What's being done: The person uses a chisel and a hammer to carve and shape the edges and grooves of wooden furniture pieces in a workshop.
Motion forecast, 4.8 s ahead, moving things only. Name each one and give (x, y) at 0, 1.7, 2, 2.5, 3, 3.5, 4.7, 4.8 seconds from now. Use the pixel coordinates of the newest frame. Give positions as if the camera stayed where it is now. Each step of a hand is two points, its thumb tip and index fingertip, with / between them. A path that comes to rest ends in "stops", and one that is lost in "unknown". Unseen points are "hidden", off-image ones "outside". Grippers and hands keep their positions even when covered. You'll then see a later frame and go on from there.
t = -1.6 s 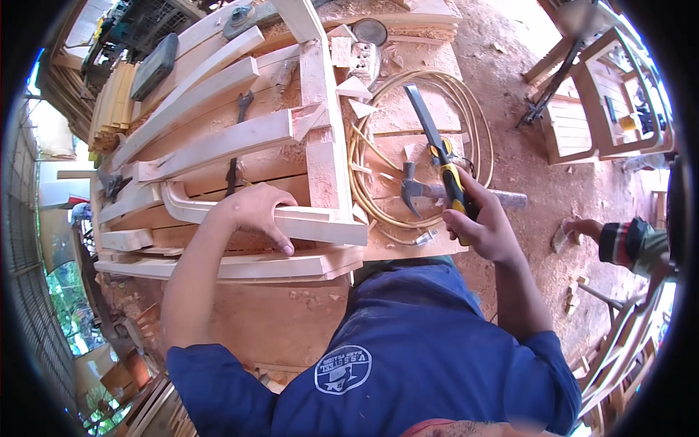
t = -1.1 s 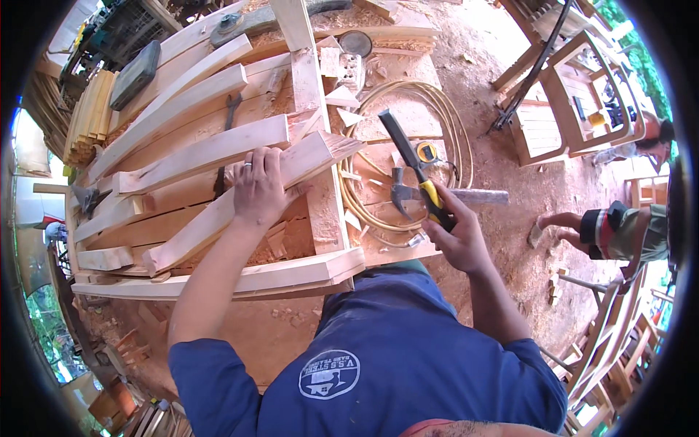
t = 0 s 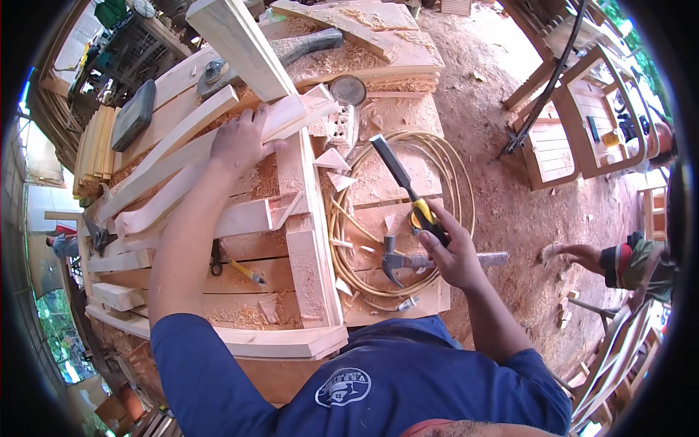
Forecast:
chisel with yellow and black handle: (413, 196) (337, 164) (338, 164) (336, 160) (365, 146) (400, 134) (335, 70) (337, 67)
curved wooden piece with notched end: (221, 158) (229, 155) (233, 149) (230, 151) (231, 153) (238, 151) (228, 157) (229, 151)
left hand: (286, 146)/(263, 107) (312, 125)/(268, 107) (311, 126)/(269, 110) (311, 126)/(268, 110) (303, 131)/(263, 101) (308, 132)/(266, 102) (277, 145)/(248, 115) (276, 145)/(243, 111)
right hand: (423, 235)/(427, 203) (345, 197)/(351, 167) (344, 197)/(350, 165) (346, 195)/(349, 167) (376, 189)/(380, 157) (427, 165)/(418, 137) (334, 115)/(334, 106) (325, 114)/(330, 107)

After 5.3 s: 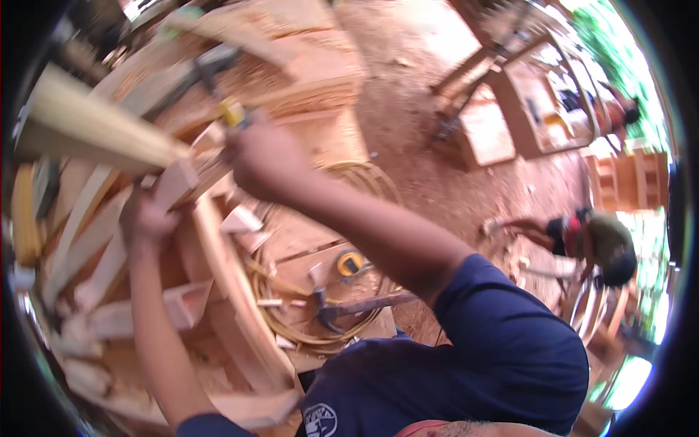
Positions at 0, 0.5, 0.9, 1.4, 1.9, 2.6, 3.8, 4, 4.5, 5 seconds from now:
chisel with yellow and black handle: (224, 101) (221, 109) (206, 101) (311, 182) (304, 180) (286, 179) (279, 179) (278, 182) (289, 150) (309, 164)
left hand: (186, 210)/(150, 173) (196, 205)/(149, 175) (196, 203)/(149, 172) (201, 204)/(153, 172) (199, 206)/(151, 173) (197, 206)/(151, 171) (199, 210)/(154, 176) (198, 209)/(152, 172) (198, 210)/(152, 174) (180, 235)/(128, 194)
right hand: (230, 154)/(233, 153) (241, 167)/(245, 150) (234, 167)/(239, 154) (349, 209)/(335, 173) (341, 202)/(325, 172) (327, 201)/(310, 170) (317, 204)/(302, 175) (316, 204)/(300, 174) (324, 170)/(311, 145) (332, 196)/(325, 163)

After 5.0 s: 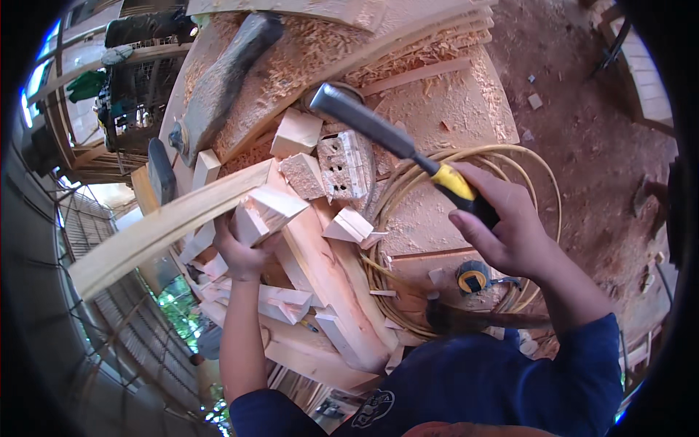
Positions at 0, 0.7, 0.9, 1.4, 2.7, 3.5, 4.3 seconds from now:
chisel with yellow and black handle: (426, 165) (428, 213) (404, 221) (409, 209) (394, 210) (333, 280) (327, 282)
left hand: (282, 236)/(225, 198) (287, 222)/(228, 190) (289, 212)/(236, 187) (294, 209)/(241, 183) (295, 207)/(240, 181) (294, 209)/(238, 178) (287, 206)/(236, 175)
right hand: (458, 217)/(451, 164) (465, 252)/(439, 199) (468, 260)/(419, 211) (469, 258)/(419, 195) (431, 270)/(405, 191) (359, 323)/(343, 269) (338, 316)/(341, 268)

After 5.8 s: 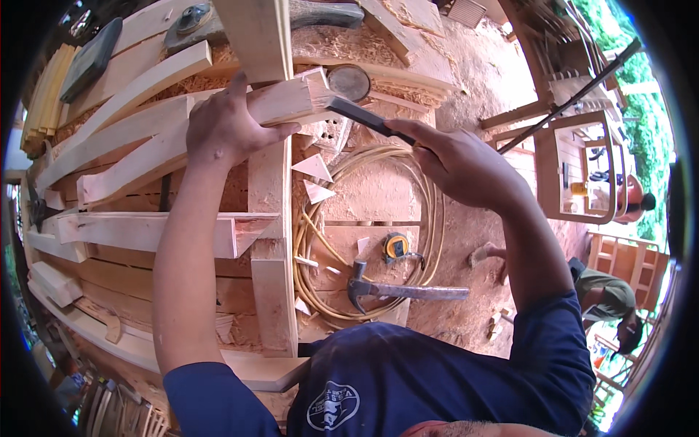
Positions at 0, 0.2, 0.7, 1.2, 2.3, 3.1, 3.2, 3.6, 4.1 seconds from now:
chisel with yellow and black handle: (406, 137) (408, 130) (410, 113) (408, 105) (414, 129) (423, 124) (427, 124) (417, 109) (404, 94)
curved wooden piece with notched end: (197, 133) (199, 130) (197, 134) (207, 129) stops
right hand: (418, 156)/(395, 127) (401, 139)/(377, 108) (385, 117)/(374, 94) (379, 109)/(376, 87) (379, 121)/(383, 115) (383, 118)/(379, 94) (382, 122)/(378, 100) (375, 110)/(366, 86) (360, 96)/(356, 83)

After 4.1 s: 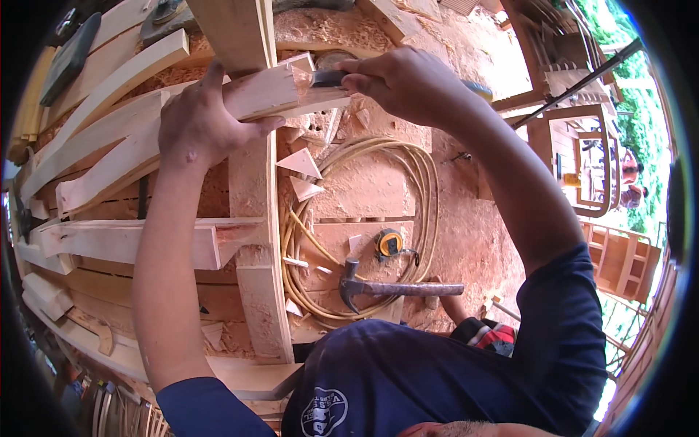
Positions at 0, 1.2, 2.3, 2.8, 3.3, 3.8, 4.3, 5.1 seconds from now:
chisel with yellow and black handle: (399, 83) (401, 68) (389, 79) (423, 94) (395, 81) (410, 82) (399, 82) (388, 67)
right hand: (350, 86)/(345, 71) (339, 82)/(341, 74) (334, 82)/(334, 76) (358, 101)/(359, 89) (333, 101)/(342, 89) (337, 91)/(355, 86) (329, 80)/(349, 81) (322, 81)/(334, 78)

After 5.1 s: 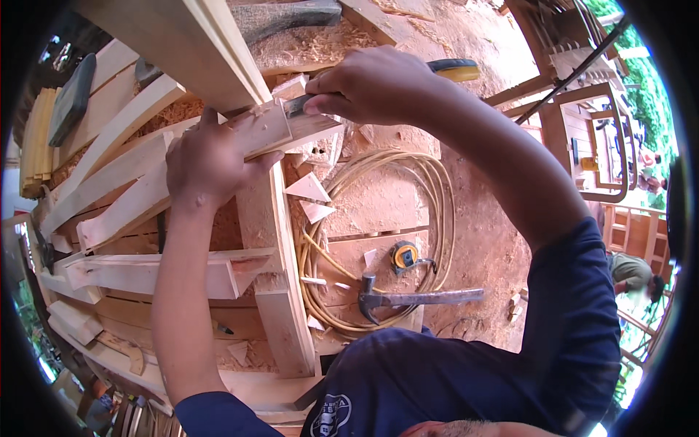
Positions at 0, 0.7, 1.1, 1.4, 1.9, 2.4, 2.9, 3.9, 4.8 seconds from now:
chisel with yellow and black handle: (380, 83) (376, 70) (439, 105) (475, 191) (459, 220) (464, 250) (424, 323) (426, 151) (411, 146)
curved wooden piece with notched end: (190, 166) (186, 170) (180, 173) (192, 188) (202, 210) (178, 212) (180, 220) (176, 174) (177, 178)
left hand: (270, 157)/(228, 108) (267, 159)/(226, 116) (264, 161)/(221, 117) (266, 210)/(215, 141) (279, 224)/(220, 184) (261, 193)/(228, 140) (400, 296)/(387, 256) (265, 153)/(219, 86) (264, 150)/(221, 83)
right hand: (314, 109)/(328, 101) (306, 109)/(319, 96) (411, 90)/(403, 87) (457, 180)/(452, 171) (441, 212)/(440, 203) (447, 251)/(443, 224) (412, 324)/(414, 291) (378, 141)/(380, 115) (368, 135)/(370, 115)

